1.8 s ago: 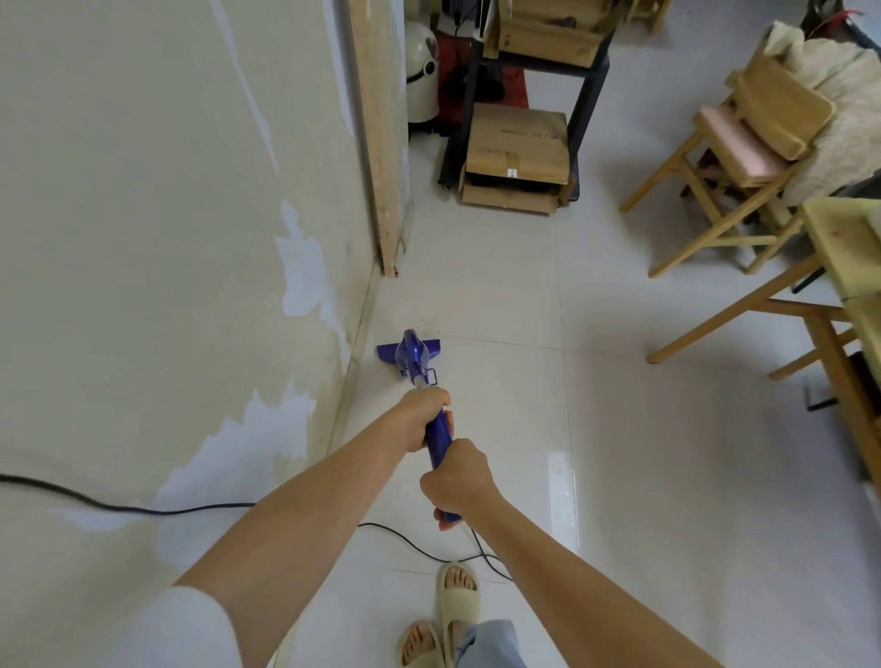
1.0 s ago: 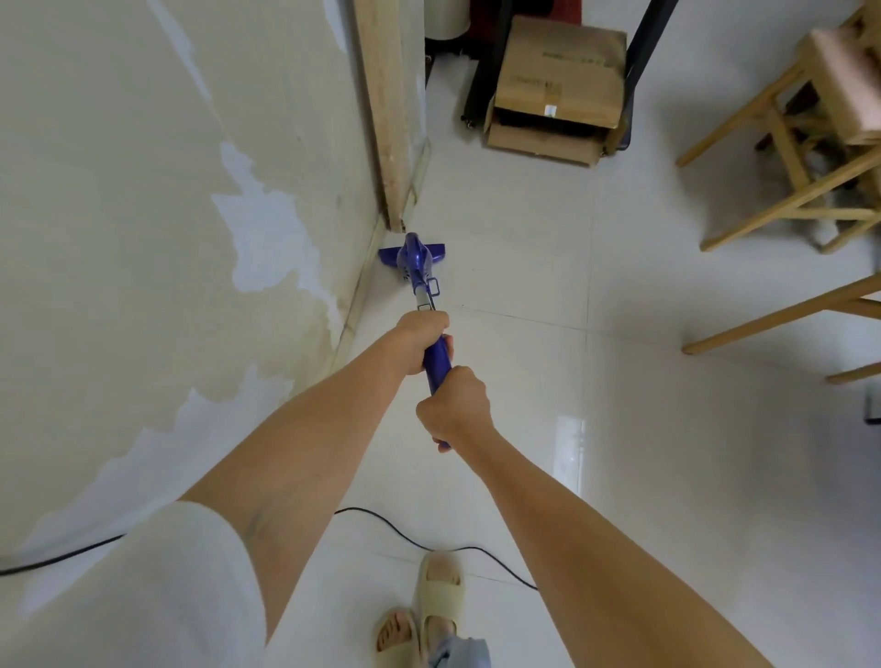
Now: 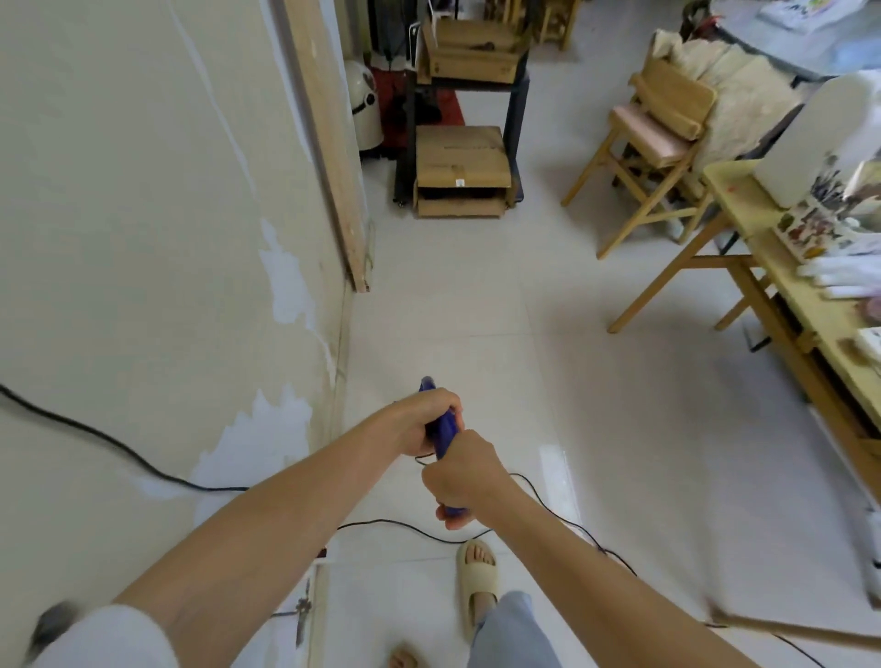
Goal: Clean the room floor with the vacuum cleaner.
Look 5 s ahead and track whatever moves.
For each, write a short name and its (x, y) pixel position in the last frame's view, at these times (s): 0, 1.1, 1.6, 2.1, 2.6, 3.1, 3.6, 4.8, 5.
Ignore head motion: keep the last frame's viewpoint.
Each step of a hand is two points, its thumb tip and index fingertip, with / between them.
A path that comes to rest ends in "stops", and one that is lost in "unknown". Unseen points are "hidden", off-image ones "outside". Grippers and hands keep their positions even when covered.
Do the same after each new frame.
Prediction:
blue stick vacuum cleaner: (440, 427) (450, 278) (455, 279) (471, 330) (471, 379) (472, 299) (462, 250) (549, 280) (548, 306)
left hand: (460, 418)/(461, 419) (464, 306)/(463, 305) (469, 307)/(468, 305) (495, 360)/(493, 356) (518, 403)/(512, 400) (501, 324)/(498, 322) (475, 273)/(474, 271) (556, 288)/(553, 278) (557, 313)/(559, 307)
right hand: (445, 476)/(440, 466) (464, 344)/(463, 333) (471, 346)/(472, 335) (499, 404)/(498, 385) (528, 460)/(525, 440) (520, 362)/(516, 349) (492, 302)/(490, 293) (563, 302)/(558, 296) (561, 330)/(555, 323)

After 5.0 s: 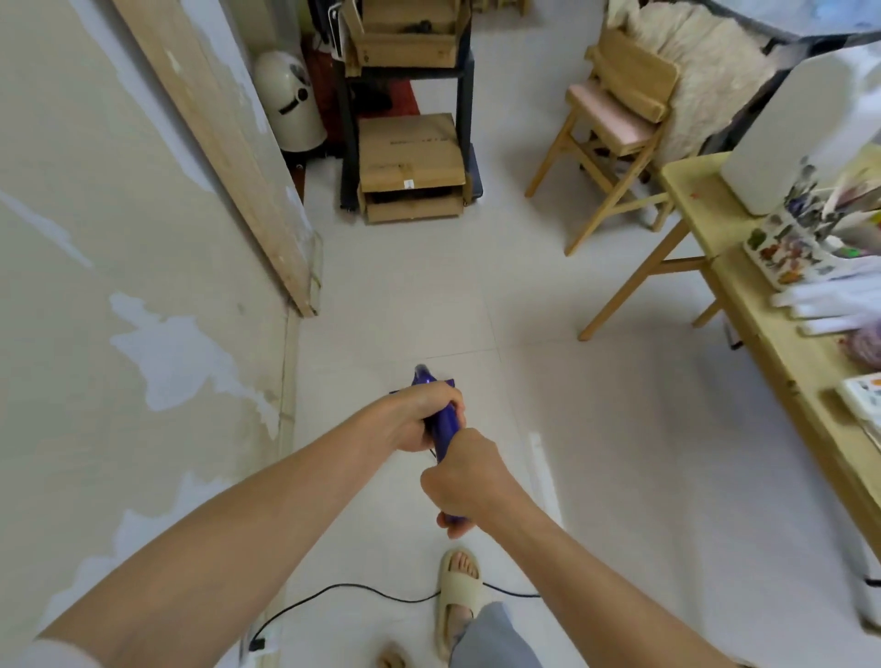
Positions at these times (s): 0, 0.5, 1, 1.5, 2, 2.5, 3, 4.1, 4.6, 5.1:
blue stick vacuum cleaner: (440, 421) (424, 395) (436, 429) (431, 314) (404, 230) (380, 178) (385, 191) (388, 225) (335, 183) (307, 148)
left hand: (461, 418)/(463, 411) (455, 431)/(456, 431) (451, 425)/(449, 420) (458, 347)/(462, 345) (437, 257)/(437, 256) (405, 206)/(403, 202) (404, 223)/(408, 220) (426, 233)/(427, 232) (368, 208)/(371, 203) (342, 173)/(336, 163)
right hand: (444, 478)/(442, 459) (446, 499)/(449, 475) (440, 484)/(437, 469) (455, 390)/(455, 374) (433, 284)/(433, 276) (394, 230)/(398, 224) (394, 242)/(398, 237) (446, 258)/(441, 256) (370, 221)/(369, 219) (327, 185)/(329, 182)

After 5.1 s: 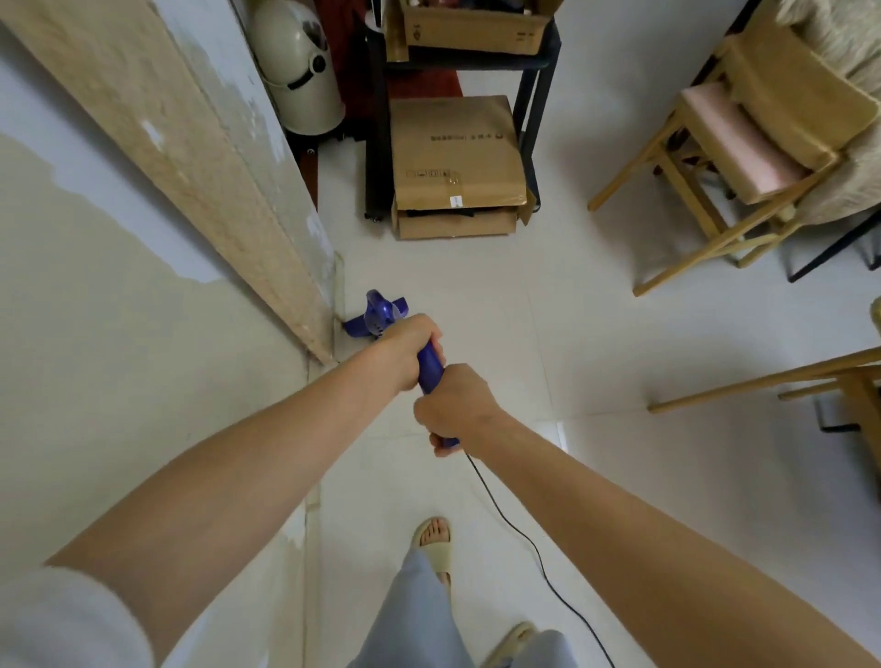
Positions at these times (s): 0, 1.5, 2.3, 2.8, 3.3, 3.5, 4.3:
blue stick vacuum cleaner: (388, 321) (428, 391) outside (526, 647) outside outside (513, 414)
left hand: (435, 345)/(433, 341) (467, 422)/(476, 421) (617, 642)/(619, 651) (585, 636)/(593, 652) outside outside (541, 462)/(545, 467)
right hand: (431, 412)/(430, 396) (495, 501)/(487, 479) outside outside outside outside (537, 546)/(534, 512)

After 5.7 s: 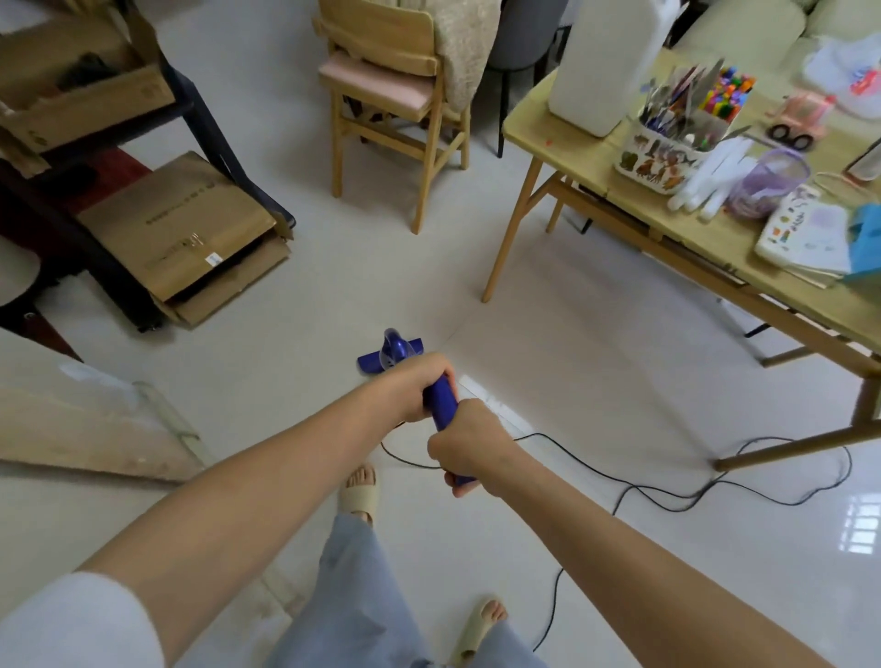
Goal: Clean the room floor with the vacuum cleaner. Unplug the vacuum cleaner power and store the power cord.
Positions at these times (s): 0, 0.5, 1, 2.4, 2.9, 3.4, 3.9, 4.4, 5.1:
blue stick vacuum cleaner: (405, 358) (347, 244) (384, 279) (532, 293) (538, 300) (535, 406) (535, 467) (539, 462) (563, 376)
left hand: (449, 387)/(447, 385) (381, 282)/(379, 277) (434, 326)/(435, 320) (512, 342)/(517, 335) (520, 345)/(525, 340) (557, 416)/(557, 464) (539, 528)/(534, 555) (542, 520)/(538, 543) (650, 339)/(638, 358)
right hand: (446, 450)/(443, 431) (363, 321)/(367, 305) (422, 363)/(421, 348) (444, 319)/(475, 322) (457, 345)/(476, 340) (515, 559)/(531, 527) (491, 653)/(507, 620) (489, 639)/(504, 611) (631, 358)/(633, 363)

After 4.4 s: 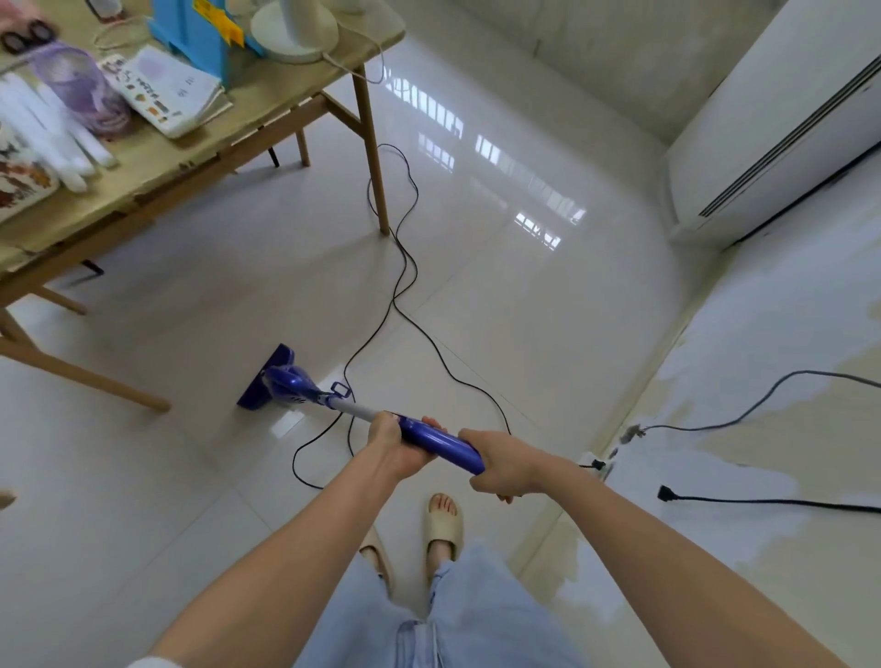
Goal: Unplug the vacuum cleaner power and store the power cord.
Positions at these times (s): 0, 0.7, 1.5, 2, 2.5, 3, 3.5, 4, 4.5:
blue stick vacuum cleaner: (348, 408) (249, 391) (154, 359) (223, 404) stops
black vacuum power cord: (395, 299) (395, 299) (395, 299) (395, 299) (395, 299) (514, 382) (516, 392) (512, 383) (446, 347)
left hand: (400, 411)/(418, 417) (229, 290)/(248, 307) (107, 235)/(149, 252) (329, 312)/(338, 318) (564, 402)/(560, 392) (569, 442)/(570, 446) (580, 436)/(581, 459) (551, 443)/(550, 461) (448, 415)/(446, 419)
right hand: (481, 479)/(463, 462) (238, 326)/(242, 327) (106, 231)/(133, 231) (371, 275)/(369, 284) (598, 452)/(596, 451) (600, 458)/(600, 448) (600, 458)/(597, 454) (587, 446)/(583, 441) (496, 429)/(498, 424)

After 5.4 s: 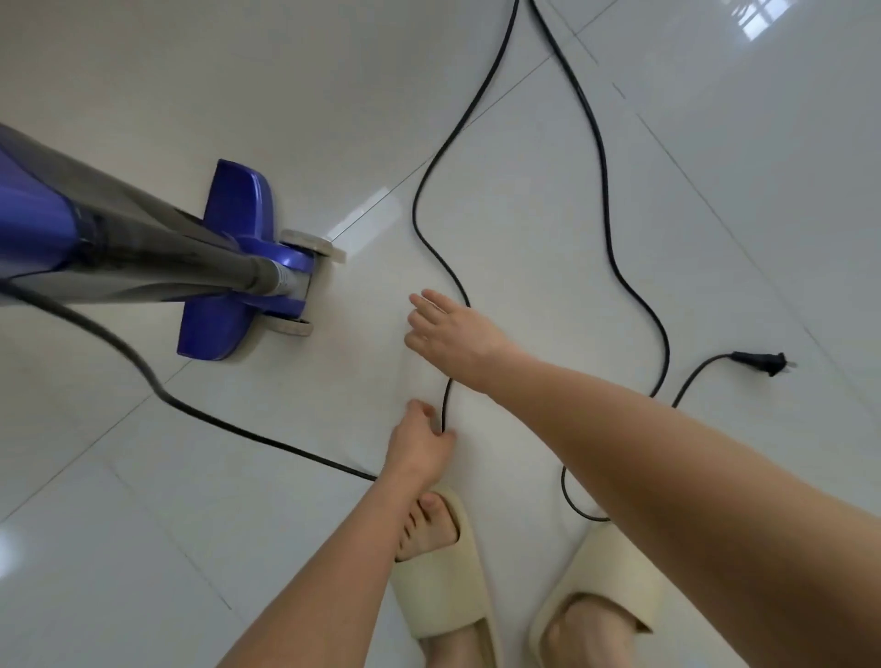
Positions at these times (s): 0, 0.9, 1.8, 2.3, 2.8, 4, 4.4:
black vacuum power cord: (447, 399) (621, 367) hidden hidden hidden hidden hidden
left hand: (448, 425)/(432, 407) (594, 435)/(612, 488) unknown
right hand: (439, 339)/(415, 324) (667, 355)/(675, 361) unknown

